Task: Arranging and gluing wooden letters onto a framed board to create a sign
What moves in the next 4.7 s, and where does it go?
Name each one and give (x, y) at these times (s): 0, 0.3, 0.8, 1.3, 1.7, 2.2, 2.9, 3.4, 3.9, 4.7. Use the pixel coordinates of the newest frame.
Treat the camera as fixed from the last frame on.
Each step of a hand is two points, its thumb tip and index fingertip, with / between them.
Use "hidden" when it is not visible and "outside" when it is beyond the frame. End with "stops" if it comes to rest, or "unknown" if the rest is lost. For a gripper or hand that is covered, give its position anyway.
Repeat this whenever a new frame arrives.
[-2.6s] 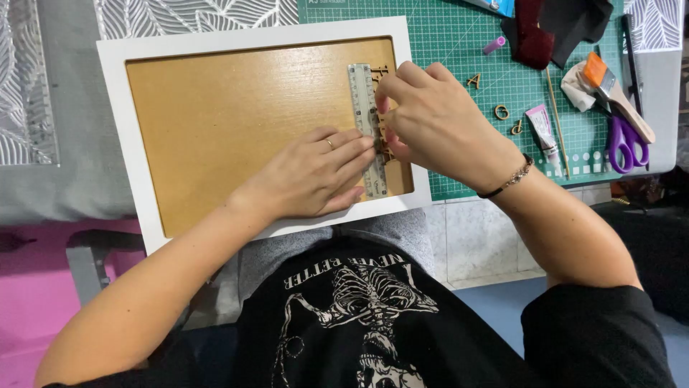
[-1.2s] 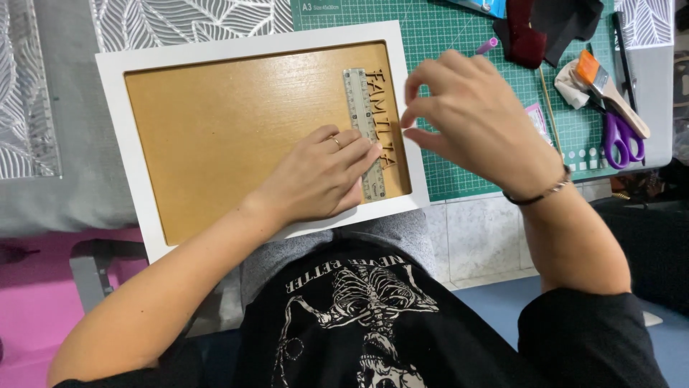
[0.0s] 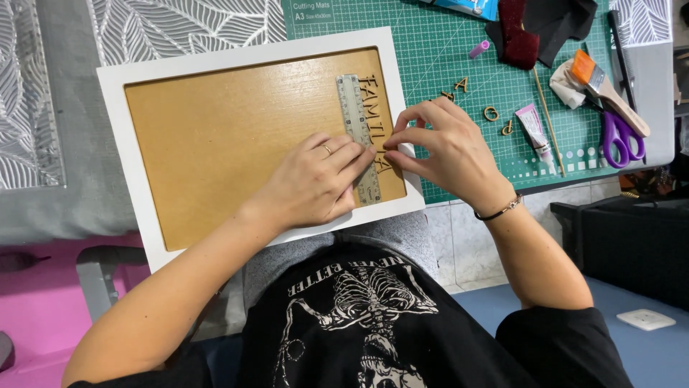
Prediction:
wooden letter A: (382, 166) (382, 166) (382, 166) (382, 166) (382, 166) (382, 166) (383, 165) (404, 163) (409, 205) (429, 226)
left hand: (352, 186)/(370, 155) (355, 186)/(370, 156) (358, 190)/(370, 157) (358, 192)/(368, 158) (358, 192)/(372, 157) (362, 194)/(374, 155) (360, 191)/(360, 164) (356, 177)/(359, 154) (407, 216)/(415, 200) (438, 248)/(442, 226)
right hand: (390, 149)/(392, 144) (391, 149)/(392, 144) (390, 150)/(390, 145) (403, 154)/(392, 152) (401, 157)/(398, 159) (413, 154)/(411, 149) (395, 165)/(397, 163) (419, 166)/(419, 165) (419, 207)/(419, 204) (439, 233)/(437, 231)

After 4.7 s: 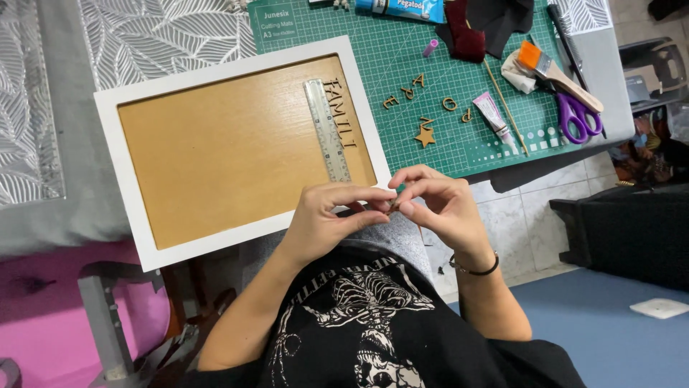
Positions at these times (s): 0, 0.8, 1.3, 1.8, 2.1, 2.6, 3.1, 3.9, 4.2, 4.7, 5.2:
small pink glue tube: (493, 119) (526, 101) (504, 195) (483, 196) (480, 202) (477, 206) (476, 209) (484, 206) (487, 204) (483, 217) (482, 227)
left hand: (393, 218)/(394, 196) (389, 221)/(386, 199) (399, 226)/(388, 201) (398, 224)/(386, 202) (399, 225)/(388, 203) (397, 226)/(386, 204) (398, 227)/(386, 205) (396, 227)/(385, 205) (391, 230)/(380, 207) stops
right hand: (397, 206)/(397, 206) (531, 107)/(528, 107) (503, 202)/(502, 188) (486, 201)/(478, 194) (480, 203)/(477, 197) (473, 209)/(473, 201) (470, 210)/(470, 202) (480, 208)/(479, 202) (484, 206)/(481, 195) (476, 219)/(478, 207) (474, 231)/(476, 218)

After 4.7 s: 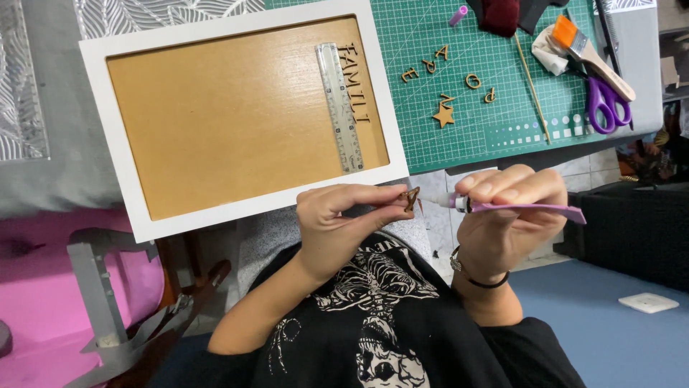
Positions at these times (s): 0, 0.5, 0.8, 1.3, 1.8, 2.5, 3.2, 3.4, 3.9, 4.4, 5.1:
wooden letter A: (412, 199) (412, 200) (411, 201) (409, 202) (411, 202) (411, 200) (409, 201) (408, 201) (407, 201) (407, 202) (396, 194)
small pink glue tube: (507, 207) (505, 218) (500, 224) (504, 218) (500, 211) (499, 211) (505, 226) (505, 227) (502, 227) (502, 218) (585, 105)
right hand: (504, 210)/(505, 196) (501, 223)/(502, 208) (491, 228)/(493, 213) (505, 222)/(500, 207) (496, 214)/(497, 200) (497, 215)/(497, 201) (498, 226)/(498, 216) (499, 228)/(497, 217) (497, 226)/(493, 216) (500, 221)/(498, 206) (589, 106)/(595, 90)

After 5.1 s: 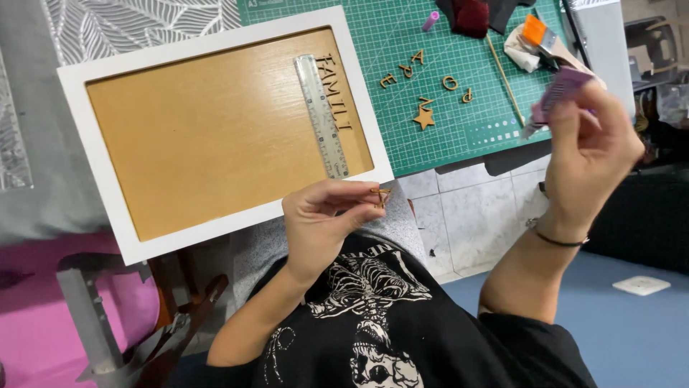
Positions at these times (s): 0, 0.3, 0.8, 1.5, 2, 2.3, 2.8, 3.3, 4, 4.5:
wooden letter A: (380, 197) (395, 189) (389, 179) (392, 174) (394, 175) (394, 169) (365, 135) (341, 136) stops
small pink glue tube: (554, 99) (489, 93) (486, 88) stops
left hand: (379, 212)/(372, 188) (390, 204)/(390, 180) (379, 185)/(388, 172) (378, 179)/(389, 171) (381, 185)/(394, 176) (388, 188)/(404, 170) (337, 179)/(311, 146) (335, 169)/(326, 144) (338, 171)/(326, 146) (333, 166)/(330, 137)
right hand: (559, 100)/(564, 84) (497, 87)/(500, 81) (442, 178)/(453, 186) (408, 172)/(398, 187) (412, 176)/(406, 186) (417, 167)/(413, 176) (371, 134)/(376, 128) (347, 136)/(352, 130) stops

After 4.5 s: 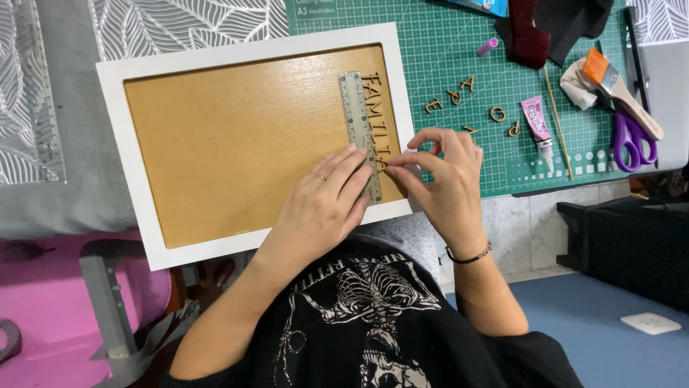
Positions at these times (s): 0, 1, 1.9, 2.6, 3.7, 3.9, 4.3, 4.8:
left hand: (371, 197)/(371, 167) (368, 201)/(385, 165) (370, 203)/(382, 161) (368, 206)/(383, 163) (363, 209)/(374, 169) (352, 208)/(358, 167) (355, 220)/(361, 177) (365, 128)/(342, 65)
right hand: (387, 164)/(393, 161) (404, 171)/(403, 165) (395, 172)/(393, 174) (394, 176)/(392, 171) (398, 176)/(394, 170) (405, 187)/(401, 182) (389, 208)/(387, 200) (390, 212)/(385, 197)

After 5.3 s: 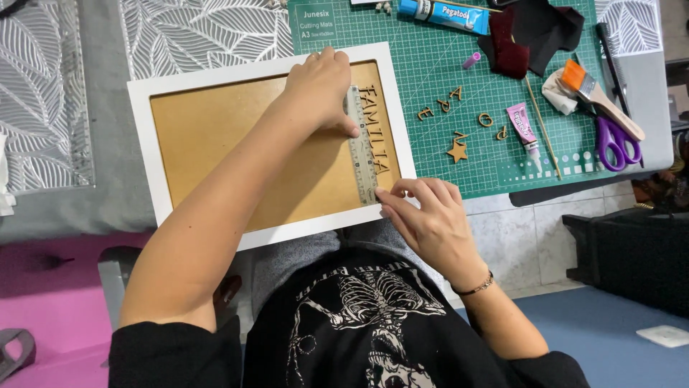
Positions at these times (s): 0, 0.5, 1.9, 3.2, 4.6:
white framed wooden board: (274, 150) (274, 150) (274, 150) (278, 156) (289, 142)
metal ruler: (361, 145) (362, 147) (186, 174) hidden hidden
wooden letter A: (381, 168) (381, 168) (381, 168) (381, 168) (327, 33)
left hand: (360, 140)/(339, 77) (362, 138)/(340, 72) (95, 149)/(89, 151) (247, 89)/(237, 62) (194, 202)/(199, 191)
right hand: (384, 208)/(380, 193) (384, 209)/(379, 193) (410, 240)/(400, 237) (504, 178)/(497, 167) (388, 154)/(391, 124)

